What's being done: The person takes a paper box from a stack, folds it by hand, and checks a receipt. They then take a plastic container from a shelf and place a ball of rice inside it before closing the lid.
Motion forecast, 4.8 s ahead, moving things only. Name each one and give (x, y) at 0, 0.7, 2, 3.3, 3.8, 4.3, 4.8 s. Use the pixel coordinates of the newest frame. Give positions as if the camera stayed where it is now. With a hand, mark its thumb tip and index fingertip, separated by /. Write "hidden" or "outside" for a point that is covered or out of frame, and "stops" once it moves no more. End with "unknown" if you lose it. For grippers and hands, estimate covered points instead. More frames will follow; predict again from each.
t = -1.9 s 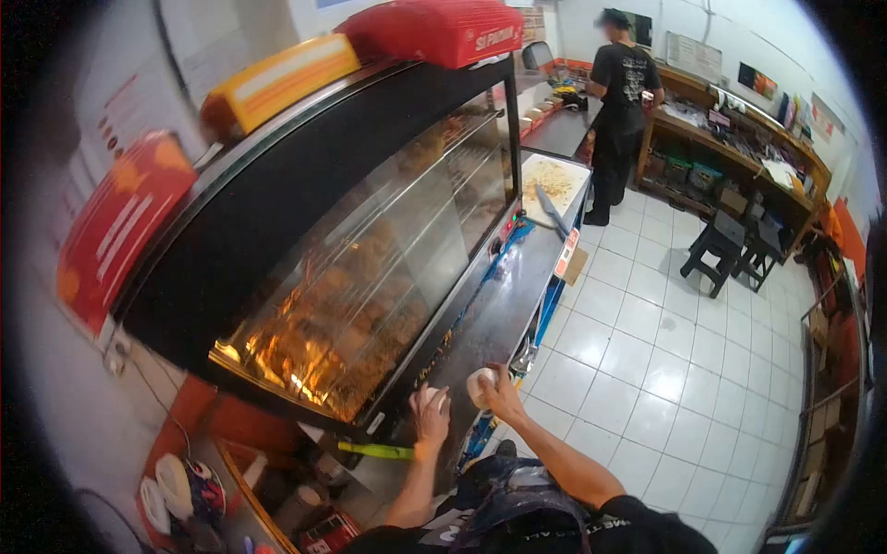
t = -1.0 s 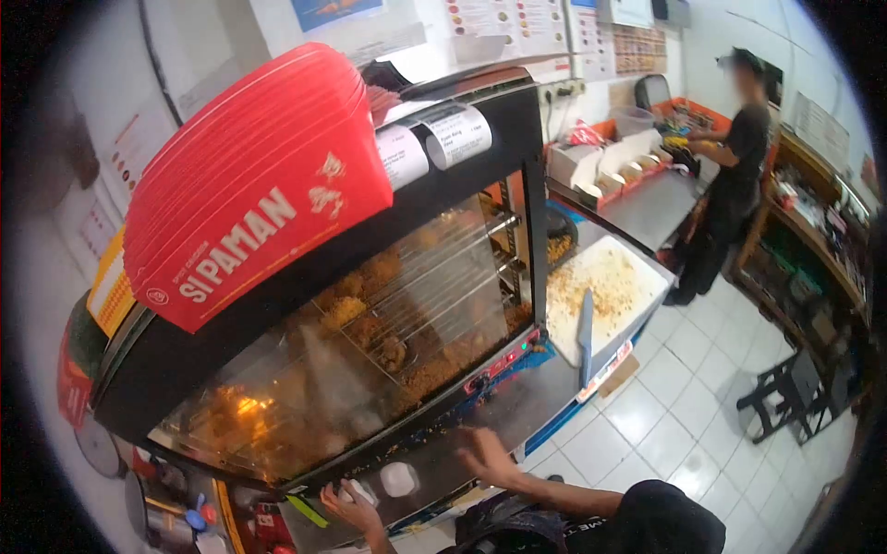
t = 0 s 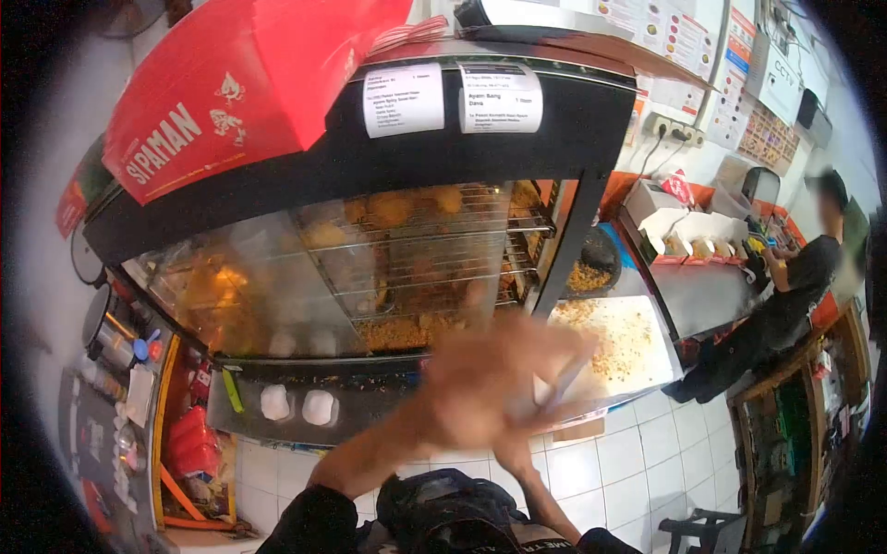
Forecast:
left hand: (570, 391)/(579, 355) (393, 155)/(361, 140) (389, 162)/(362, 139) (138, 277)/(167, 285) unknown
right hand: (488, 428)/(491, 430) (507, 417)/(514, 438) (499, 418)/(502, 431) (516, 390)/(511, 386) (531, 394)/(525, 389) (542, 392)/(533, 386) outside

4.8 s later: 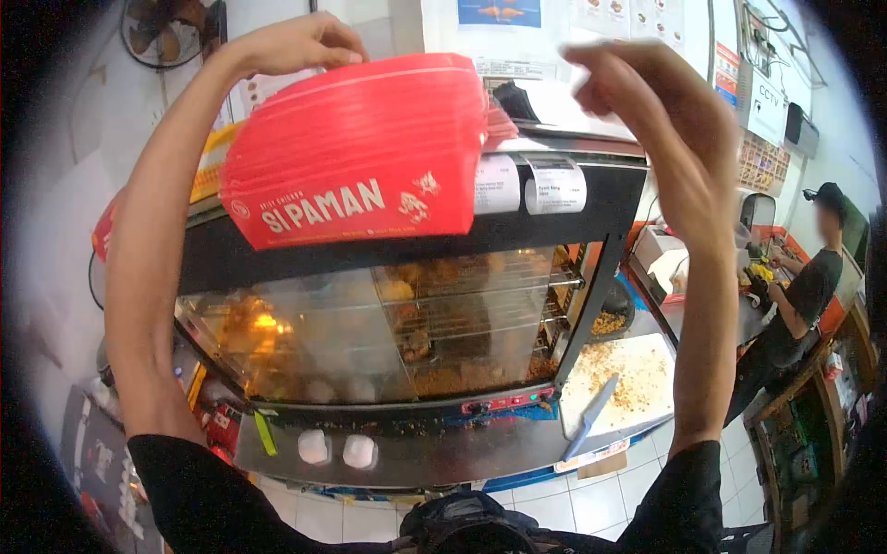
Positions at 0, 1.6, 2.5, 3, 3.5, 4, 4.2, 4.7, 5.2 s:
red and white paper box: hidden (697, 29) (532, 476) (488, 477) (510, 470) (552, 480) (591, 467) (589, 491) (571, 505)
red and white paper box: hidden (698, 36) hidden hidden hidden (480, 475) (455, 462) stops
left hand: (356, 53)/(357, 53) outside (515, 504)/(500, 461) (467, 492)/(444, 465) (492, 501)/(466, 464) (447, 490)/(437, 457) (416, 475)/(407, 446) (418, 480)/(408, 458) (435, 471)/(410, 449)
right hand: (612, 72)/(575, 50) (828, 97)/(711, 4) (574, 508)/(587, 490) (514, 510)/(521, 491) (487, 526)/(478, 519) (576, 493)/(571, 494) (621, 491)/(615, 486) (620, 495)/(614, 492) (587, 502)/(585, 503)

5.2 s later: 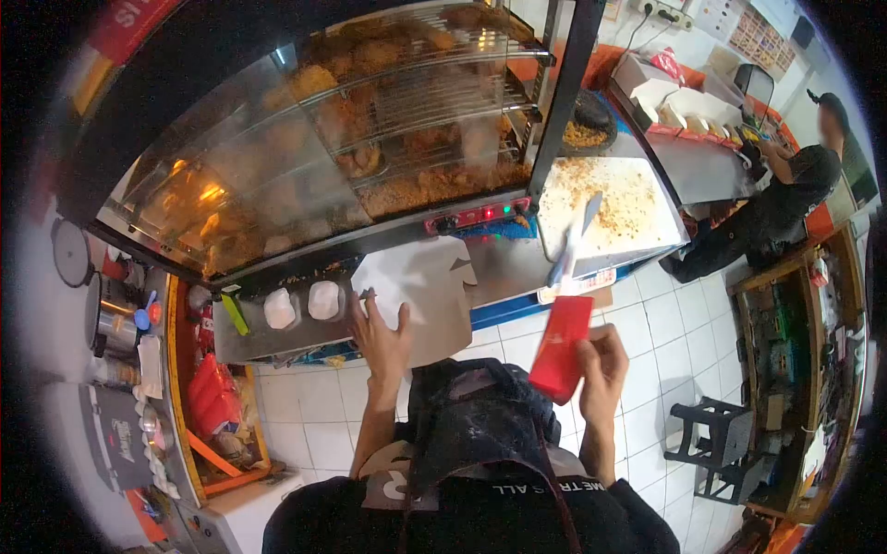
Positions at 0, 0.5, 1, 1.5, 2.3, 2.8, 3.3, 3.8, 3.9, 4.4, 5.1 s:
red and white paper box: (563, 339) (517, 310) (502, 326) (500, 335) (512, 332) (528, 341) (570, 388) (638, 431) (634, 439) (613, 425) (595, 437)
left hand: (403, 306)/(371, 284) (455, 312)/(451, 285) (445, 330)/(447, 295) (425, 320)/(415, 298) (465, 312)/(468, 322) (479, 299)/(491, 313) (530, 338)/(537, 326) (590, 441)/(602, 418) (599, 423)/(602, 411) (607, 417)/(622, 398) (595, 432)/(605, 421)
right hand: (582, 337)/(580, 338) (540, 346)/(545, 331) (572, 322)/(559, 308) (562, 335)/(557, 341) (572, 329)/(565, 324) (589, 341)/(579, 340) (619, 422)/(624, 406) (655, 455)/(658, 450) (658, 453)/(659, 446) (626, 431)/(642, 425) (592, 452)/(604, 442)

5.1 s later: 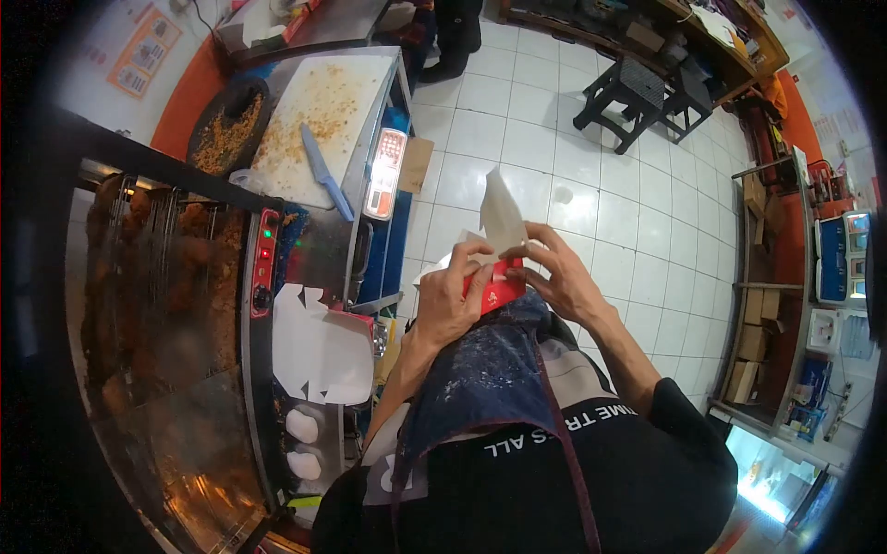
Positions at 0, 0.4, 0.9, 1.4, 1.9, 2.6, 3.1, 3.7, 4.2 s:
red and white paper box: (496, 263) (491, 297) (486, 224) (504, 240) (503, 253) (496, 252) (486, 250) (489, 258) (486, 249)
left hand: (488, 263)/(482, 246) (471, 276)/(459, 259) (406, 234)/(416, 226) (425, 237)/(428, 221) (435, 262)/(439, 246) (436, 262)/(434, 242) (432, 258)/(422, 229) (449, 259)/(430, 225) (432, 248)/(417, 233)
right hand: (513, 272)/(510, 255) (507, 308)/(503, 293) (549, 281)/(541, 264) (493, 216)/(485, 193) (482, 210)/(476, 203) (491, 233)/(475, 223) (481, 237)/(459, 227) (468, 242)/(444, 232) (448, 238)/(419, 224)

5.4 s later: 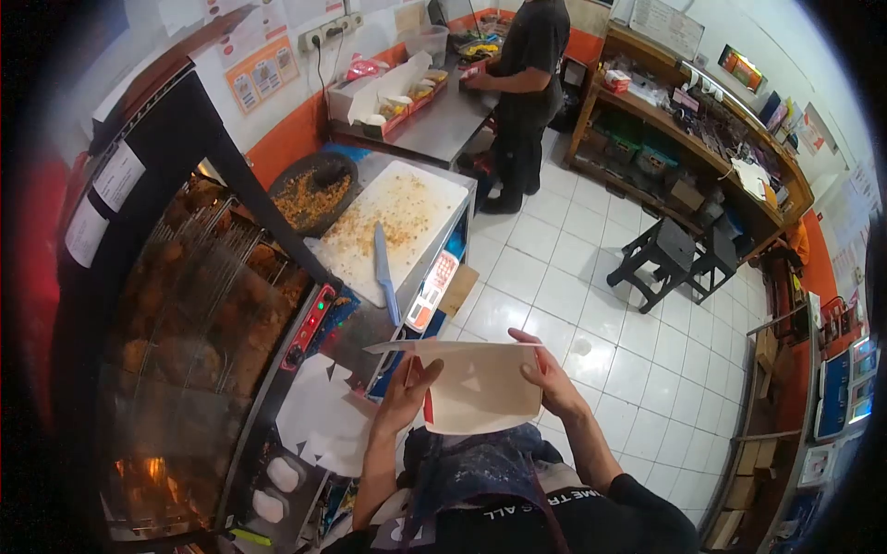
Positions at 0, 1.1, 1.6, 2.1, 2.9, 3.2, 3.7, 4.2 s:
red and white paper box: (474, 384) (497, 373) (477, 362) (450, 327) (470, 394) (484, 402) (495, 410) (489, 396)
left hand: (440, 362)/(433, 341) (459, 359)/(457, 346) (418, 364)/(433, 346) (396, 359)/(404, 358) (453, 383)/(457, 359) (473, 383)/(480, 364) (476, 378)/(490, 369) (464, 378)/(466, 367)
right hand: (523, 360)/(512, 332) (543, 333)/(521, 328) (557, 333)/(559, 310) (441, 390)/(440, 376) (490, 368)/(469, 388) (495, 376)/(486, 395) (500, 402)/(499, 395) (480, 390)/(477, 391)

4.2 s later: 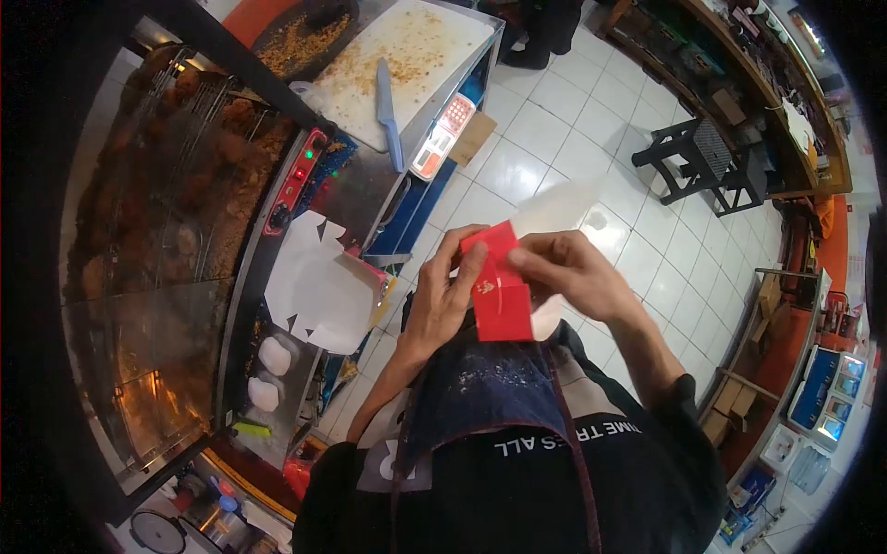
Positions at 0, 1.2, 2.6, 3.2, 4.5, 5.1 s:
red and white paper box: (516, 273) (269, 202) stops
red and white paper box: (323, 284) (317, 297) (345, 292) (359, 286) (377, 279) (381, 285)
left hand: (484, 244)/(485, 227) (337, 338)/(330, 340) (311, 318)/(318, 300) (312, 297)/(311, 280) (329, 297)/(346, 292) (355, 306)/(361, 304)
right hand: (504, 263)/(498, 261) (372, 203)/(374, 159) (385, 240)/(387, 250) (397, 230)/(405, 247) (419, 228)/(416, 206) (420, 237)/(415, 221)

